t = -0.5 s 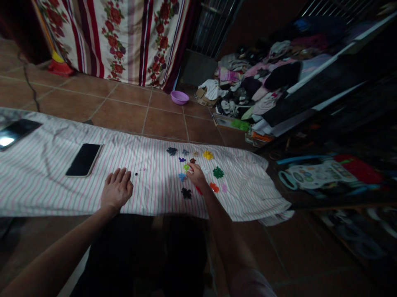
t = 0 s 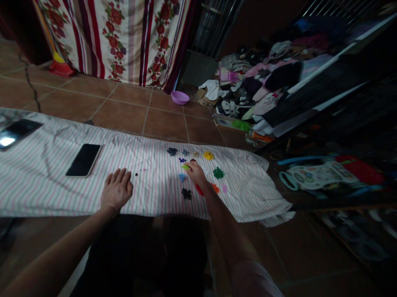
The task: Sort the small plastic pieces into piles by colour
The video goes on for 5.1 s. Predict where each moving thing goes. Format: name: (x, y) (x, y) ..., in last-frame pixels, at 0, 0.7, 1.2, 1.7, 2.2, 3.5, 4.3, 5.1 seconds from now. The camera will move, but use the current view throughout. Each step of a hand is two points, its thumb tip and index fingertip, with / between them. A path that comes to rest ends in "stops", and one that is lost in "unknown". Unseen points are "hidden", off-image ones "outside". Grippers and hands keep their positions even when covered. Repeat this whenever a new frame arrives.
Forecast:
right hand: (187, 170)/(183, 165) (185, 170)/(181, 167) (197, 163)/(195, 160) (195, 163)/(192, 159) (195, 164)/(193, 160) (189, 160)/(184, 157) (185, 160)/(181, 159) (185, 180)/(179, 177)

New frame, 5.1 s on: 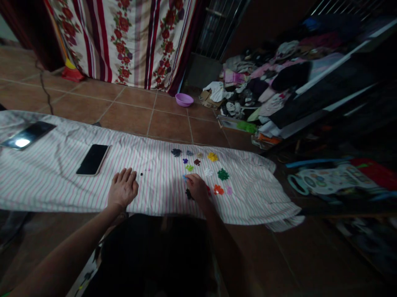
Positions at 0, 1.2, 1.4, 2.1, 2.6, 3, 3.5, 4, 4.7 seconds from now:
small black plastic piece: (141, 174) (141, 174) (142, 175) (152, 178) (165, 183) (187, 187) (193, 192) hidden hidden
right hand: (188, 180)/(183, 178) (142, 176)/(140, 173) (142, 176)/(140, 175) (152, 179)/(150, 176) (167, 184)/(164, 180) (187, 189)/(185, 186) (196, 193)/(194, 189) (194, 192)/(190, 190) (182, 182)/(178, 181)

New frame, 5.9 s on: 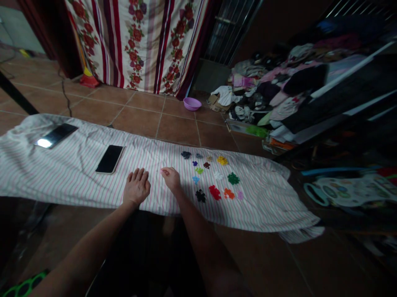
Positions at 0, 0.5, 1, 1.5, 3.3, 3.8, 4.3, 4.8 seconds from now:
small pink plastic piece: (162, 169) (167, 171) (187, 178) (244, 195) hidden hidden hidden hidden
right hand: (162, 172)/(160, 171) (166, 171)/(166, 172) (185, 179)/(185, 178) (243, 197)/(240, 195) (234, 183)/(232, 182) (168, 171)/(163, 168) (155, 172)/(152, 171) (159, 174)/(158, 176)

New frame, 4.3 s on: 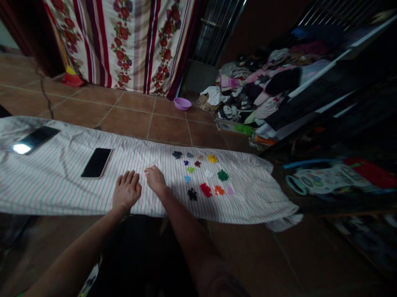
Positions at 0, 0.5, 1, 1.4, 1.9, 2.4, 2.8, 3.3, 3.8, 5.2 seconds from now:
small white plastic piece: (146, 171) (151, 175) (178, 170) (201, 172) (211, 173) hidden hidden hidden hidden hidden
right hand: (146, 174)/(143, 172) (151, 175)/(150, 177) (178, 172)/(176, 171) (202, 173)/(200, 171) (212, 175)/(208, 173) (209, 174)/(207, 170) (205, 172)/(206, 169) (200, 171)/(207, 169) (202, 169)/(203, 170) unknown

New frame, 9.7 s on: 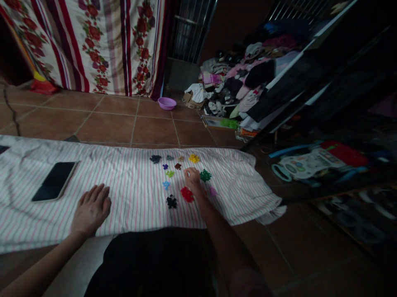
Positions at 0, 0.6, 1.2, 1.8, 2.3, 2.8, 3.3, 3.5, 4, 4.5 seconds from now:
right hand: (187, 172)/(183, 173) (186, 165)/(181, 165) (175, 166)/(171, 165) (176, 167)/(173, 168) (176, 168)/(173, 169) (177, 168)/(173, 168) (177, 167)/(172, 168) (176, 167)/(172, 168) (177, 165)/(172, 164) (169, 176)/(169, 171)

